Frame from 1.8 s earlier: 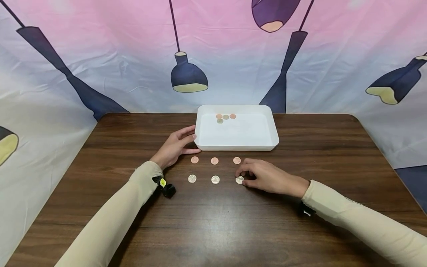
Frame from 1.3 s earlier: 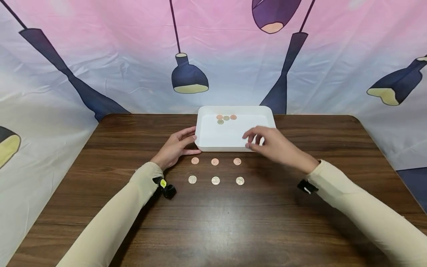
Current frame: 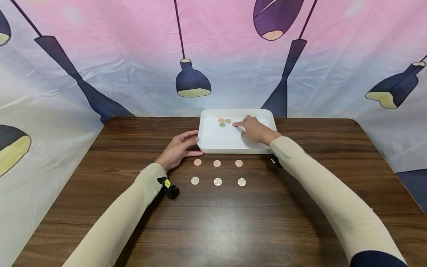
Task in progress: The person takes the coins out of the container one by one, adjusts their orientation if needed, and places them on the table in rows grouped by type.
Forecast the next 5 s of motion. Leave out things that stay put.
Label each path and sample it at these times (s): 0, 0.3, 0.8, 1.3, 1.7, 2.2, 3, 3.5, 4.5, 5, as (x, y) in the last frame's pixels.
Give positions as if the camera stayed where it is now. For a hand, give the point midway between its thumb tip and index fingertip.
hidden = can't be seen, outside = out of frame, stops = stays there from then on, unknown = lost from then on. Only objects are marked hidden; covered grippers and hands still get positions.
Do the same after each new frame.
copper coin: (236, 125) (237, 132) (240, 137) (240, 137) (239, 138) (240, 138) (242, 139) (252, 139) (262, 153) (264, 158)
right hand: (232, 128) (235, 136) (239, 137) (235, 138) (235, 140) (235, 140) (236, 141) (246, 142) (256, 156) (258, 160)

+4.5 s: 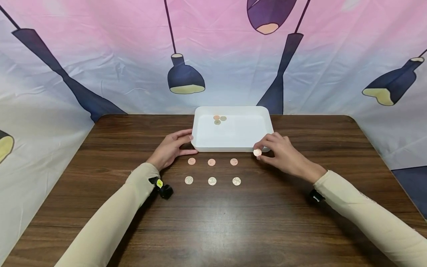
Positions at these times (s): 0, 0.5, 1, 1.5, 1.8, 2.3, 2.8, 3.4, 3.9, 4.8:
copper coin: (257, 152) (259, 157) (257, 160) stops
right hand: (251, 155) (253, 159) (252, 162) (252, 166) (253, 164) (253, 163) (254, 164) (252, 163) (242, 135) (220, 122)

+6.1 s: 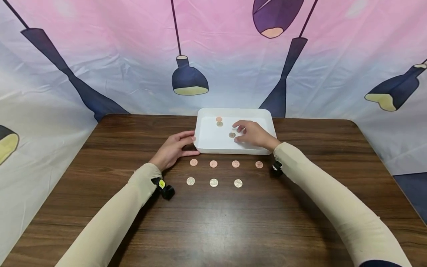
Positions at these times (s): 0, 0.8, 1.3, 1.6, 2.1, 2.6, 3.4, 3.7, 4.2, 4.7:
silver coin: (232, 135) (232, 136) (232, 137) (233, 136) (234, 137) (237, 138) (254, 157) (259, 170) (263, 184) (264, 183)
right hand: (229, 134) (227, 138) (227, 139) (226, 138) (228, 139) (231, 139) (248, 159) (253, 173) (258, 187) (257, 186)

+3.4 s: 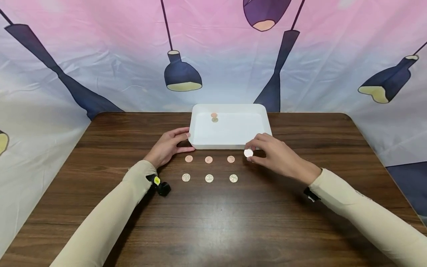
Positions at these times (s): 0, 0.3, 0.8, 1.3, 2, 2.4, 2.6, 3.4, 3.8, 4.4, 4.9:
silver coin: (248, 153) (254, 166) (258, 180) stops
silver coin: (215, 119) (215, 119) (215, 119) (215, 119) (215, 119) (215, 119) (215, 119) (215, 119) (215, 120) (220, 127) (227, 128)
right hand: (242, 155) (248, 169) (253, 183) (252, 181) (252, 180) (251, 179) (248, 167) (220, 125) (213, 122) (216, 132) (224, 129)

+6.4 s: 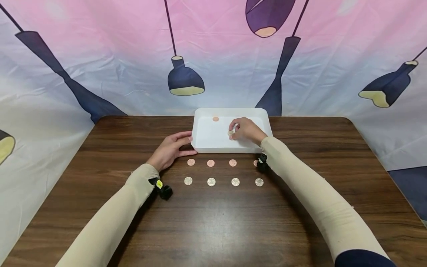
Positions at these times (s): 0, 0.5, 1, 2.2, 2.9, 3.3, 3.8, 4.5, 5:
silver coin: (231, 133) (230, 133) (231, 135) (252, 144) (273, 167) (279, 178) (283, 180) stops
right hand: (225, 136) (222, 136) (225, 136) (246, 146) (267, 170) (273, 181) (277, 183) stops

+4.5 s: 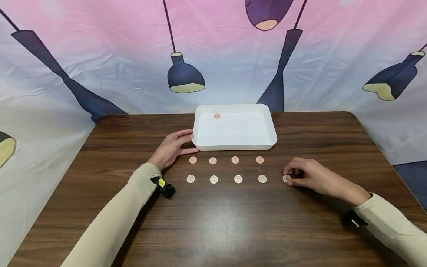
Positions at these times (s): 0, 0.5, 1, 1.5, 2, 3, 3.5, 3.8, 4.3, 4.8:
copper coin: (217, 116) (217, 116) (217, 116) (217, 116) (217, 116) (229, 125) (234, 133) stops
right hand: (281, 180) (281, 178) (275, 160) (239, 126) (215, 124) (223, 132) (229, 135) (229, 133) (228, 135) (230, 136)

